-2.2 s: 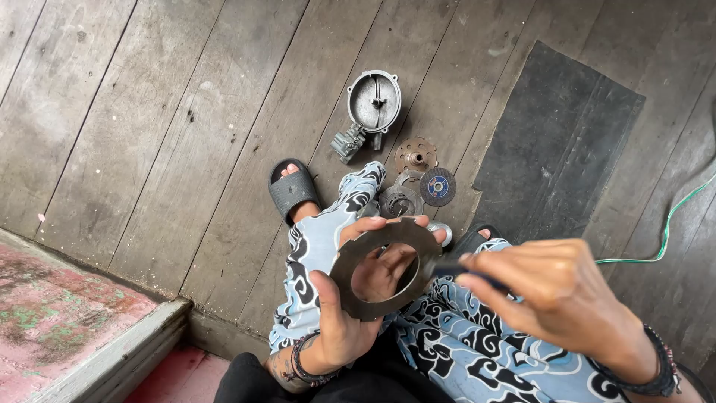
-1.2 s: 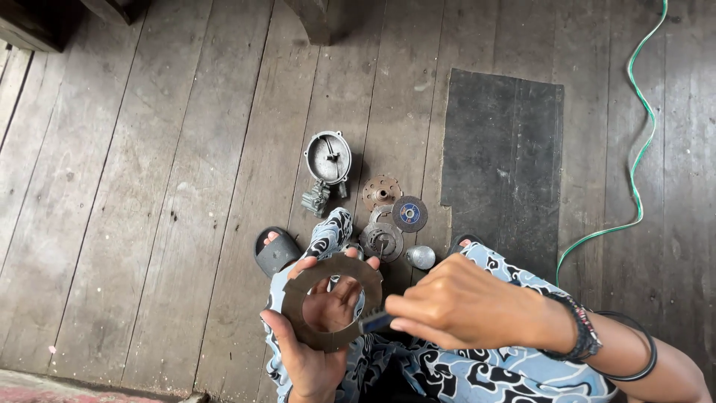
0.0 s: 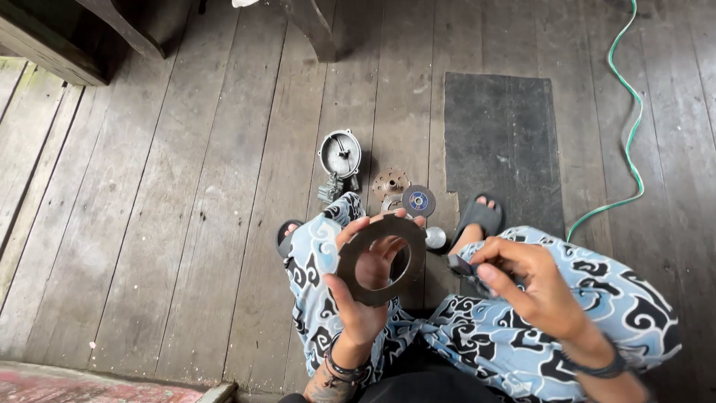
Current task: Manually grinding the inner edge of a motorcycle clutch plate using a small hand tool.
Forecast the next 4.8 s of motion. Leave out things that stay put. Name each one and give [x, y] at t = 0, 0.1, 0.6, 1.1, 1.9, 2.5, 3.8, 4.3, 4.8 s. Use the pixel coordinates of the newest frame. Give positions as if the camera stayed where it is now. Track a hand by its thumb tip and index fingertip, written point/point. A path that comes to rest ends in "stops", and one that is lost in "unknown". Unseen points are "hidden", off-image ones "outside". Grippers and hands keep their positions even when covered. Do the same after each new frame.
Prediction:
dark ring-shaped clutch plate: [381, 261] [387, 271] [393, 286] [390, 292] [384, 291] [396, 298] [404, 305] [407, 307] [409, 312]
small blue-handled brush tool: [474, 272] [467, 288] [435, 298] [428, 312] [417, 323] [434, 305] [434, 299] [426, 314] [434, 311]
left hand: [323, 274]/[369, 217] [332, 288]/[377, 223] [346, 313]/[400, 260] [337, 320]/[394, 270] [327, 315]/[381, 269] [343, 326]/[404, 283] [364, 339]/[418, 295] [370, 341]/[424, 300] [372, 349]/[426, 305]
right hand: [482, 273]/[474, 273] [467, 293]/[470, 292] [431, 303]/[432, 315] [422, 313]/[423, 333] [410, 321]/[410, 341] [430, 304]/[428, 332] [435, 305]/[433, 334] [426, 316]/[424, 344] [437, 315]/[434, 341]

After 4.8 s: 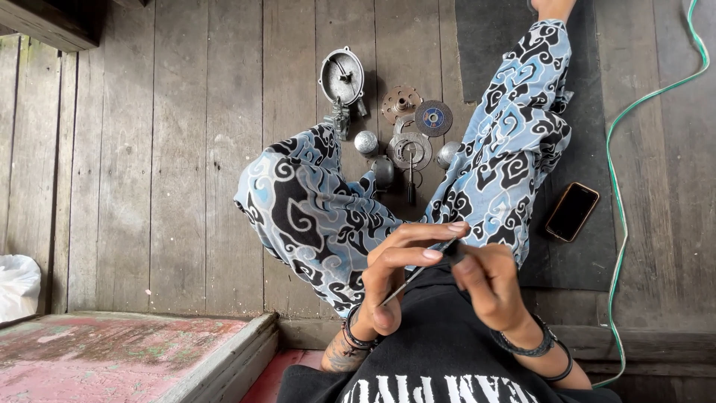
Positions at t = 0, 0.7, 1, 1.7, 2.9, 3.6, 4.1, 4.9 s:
small blue-handled brush tool: [456, 256] [471, 251] [454, 262] [461, 263] [459, 248] [463, 250] [441, 274] [453, 252]
left hand: [378, 318]/[441, 259] [388, 318]/[445, 260] [387, 313]/[445, 255] [384, 321]/[454, 249] [404, 332]/[447, 232] [408, 324]/[450, 240] [399, 334]/[446, 235] [373, 319]/[440, 250]
right hand: [459, 260]/[459, 286] [469, 251]/[471, 282] [453, 260]/[446, 278] [459, 262]/[463, 285] [456, 252]/[455, 265] [458, 254]/[459, 269] [434, 271]/[446, 283] [452, 254]/[469, 275]

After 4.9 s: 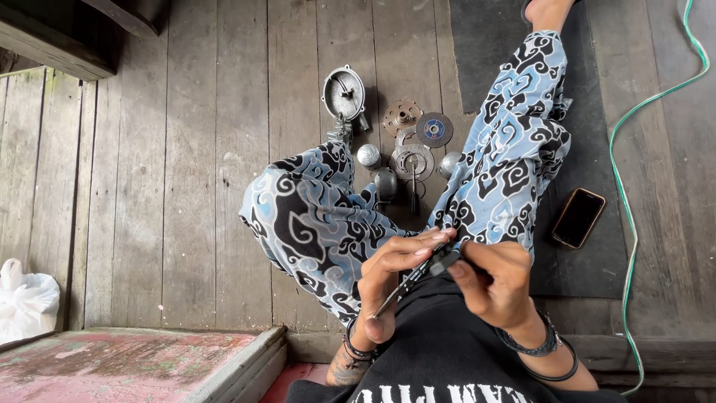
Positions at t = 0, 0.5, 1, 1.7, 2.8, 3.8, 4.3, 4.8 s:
small blue-handled brush tool: [451, 260] [444, 258] [450, 260] [450, 264] [458, 258] [450, 264] [466, 247] [452, 256]
left hand: [369, 326]/[434, 258] [397, 316]/[420, 252] [398, 329]/[426, 259] [407, 335]/[430, 264] [395, 338]/[444, 250] [392, 323]/[437, 251] [387, 316]/[434, 255] [366, 314]/[419, 256]
right hand: [449, 262]/[468, 282] [440, 260]/[455, 276] [446, 263]/[457, 279] [447, 268]/[461, 288] [452, 261]/[454, 270] [445, 267]/[459, 284] [458, 255]/[472, 252] [442, 258]/[457, 265]

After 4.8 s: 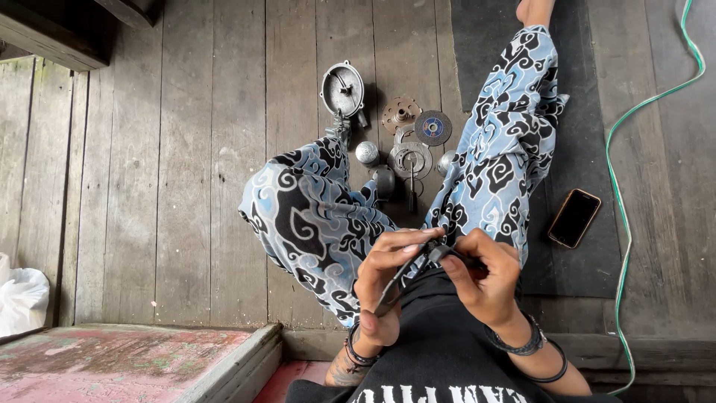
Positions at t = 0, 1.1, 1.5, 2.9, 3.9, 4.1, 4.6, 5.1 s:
dark ring-shaped clutch plate: [405, 275] [385, 266] [387, 267] [467, 207] [451, 221] [427, 222] [424, 224] [422, 238]
small blue-handled brush tool: [451, 255] [432, 273] [435, 272] [467, 258] [482, 260] [459, 282] [454, 265] [461, 241]
left hand: [366, 312]/[419, 254] [331, 305]/[390, 240] [336, 304]/[394, 241] [447, 220]/[456, 141] [448, 263]/[483, 196] [420, 248]/[453, 185] [408, 238]/[446, 184] [411, 271]/[438, 209]
right hand: [441, 257]/[456, 264] [420, 273]/[431, 282] [421, 273]/[429, 287] [456, 260]/[461, 249] [483, 259]/[490, 261] [453, 287]/[455, 285] [447, 271]/[454, 269] [455, 247]/[464, 246]

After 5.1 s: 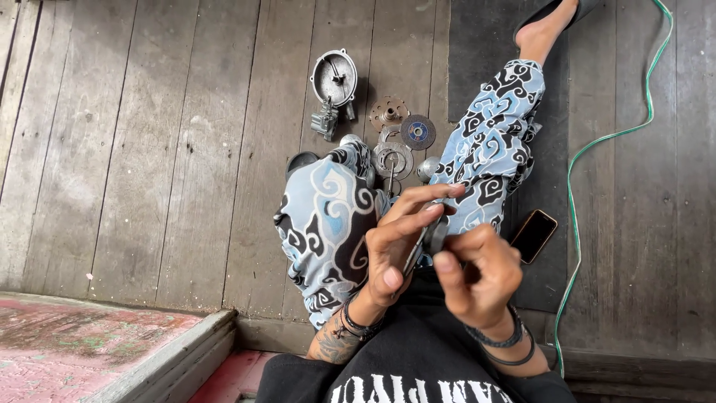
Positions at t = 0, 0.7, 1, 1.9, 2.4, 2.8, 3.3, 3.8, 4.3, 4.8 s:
dark ring-shaped clutch plate: [423, 241] [421, 251] [424, 247] [423, 248] [426, 253] [425, 257] [420, 259] [422, 262] [417, 256] [413, 255]
small blue-handled brush tool: [446, 247] [451, 240] [436, 284] [462, 238] [444, 277] [434, 299] [445, 275] [469, 242] [455, 246] [434, 286]
left hand: [406, 273]/[444, 213] [397, 294]/[446, 207] [393, 287]/[447, 211] [393, 300]/[456, 208] [405, 294]/[462, 214] [400, 299]/[464, 220] [395, 296]/[457, 220] [391, 310]/[451, 225] [389, 302]/[451, 216] [385, 298]/[448, 216]
right hand: [441, 253]/[447, 253] [443, 257]/[450, 255] [423, 286]/[430, 280] [458, 246]/[467, 244] [438, 280]/[445, 280] [423, 299]/[435, 302] [436, 278]/[447, 275] [469, 250]/[477, 249] [449, 257]/[460, 258] [420, 286]/[428, 284]

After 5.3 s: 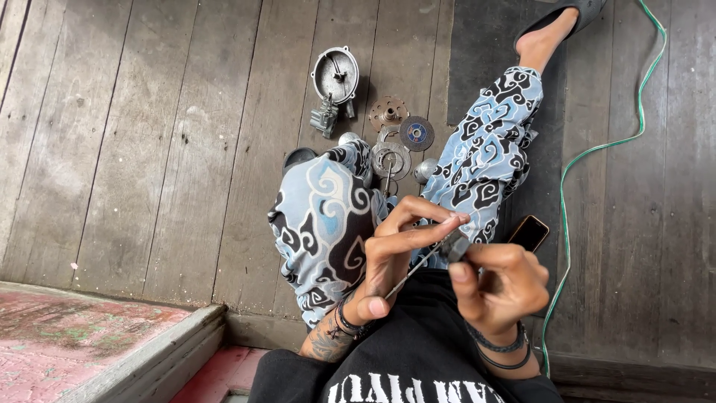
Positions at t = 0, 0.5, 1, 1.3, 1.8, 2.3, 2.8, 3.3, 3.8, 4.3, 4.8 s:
dark ring-shaped clutch plate: [420, 263] [403, 241] [398, 239] [396, 238] [397, 228] [400, 226] [396, 227] [397, 230] stops
small blue-handled brush tool: [462, 253] [449, 250] [431, 274] [444, 255] [425, 278] [443, 256] [455, 234] [458, 237] [454, 230] [449, 237] [446, 239]
left hand: [390, 305]/[459, 226] [357, 279]/[431, 181] [359, 264]/[424, 202] [361, 265]/[419, 203] [362, 243]/[412, 178] [361, 240]/[411, 176] [361, 243]/[409, 177] [363, 250]/[416, 186] [370, 263]/[429, 198] stops
right hand: [458, 261]/[467, 256] [442, 250]/[451, 249] [419, 272]/[428, 266] [431, 256]/[441, 247] [409, 276]/[415, 267] [416, 272]/[418, 264] [438, 245]/[442, 241] [444, 235]/[456, 234] [449, 224]/[461, 230] [444, 223]/[453, 230] [444, 226]/[454, 234]

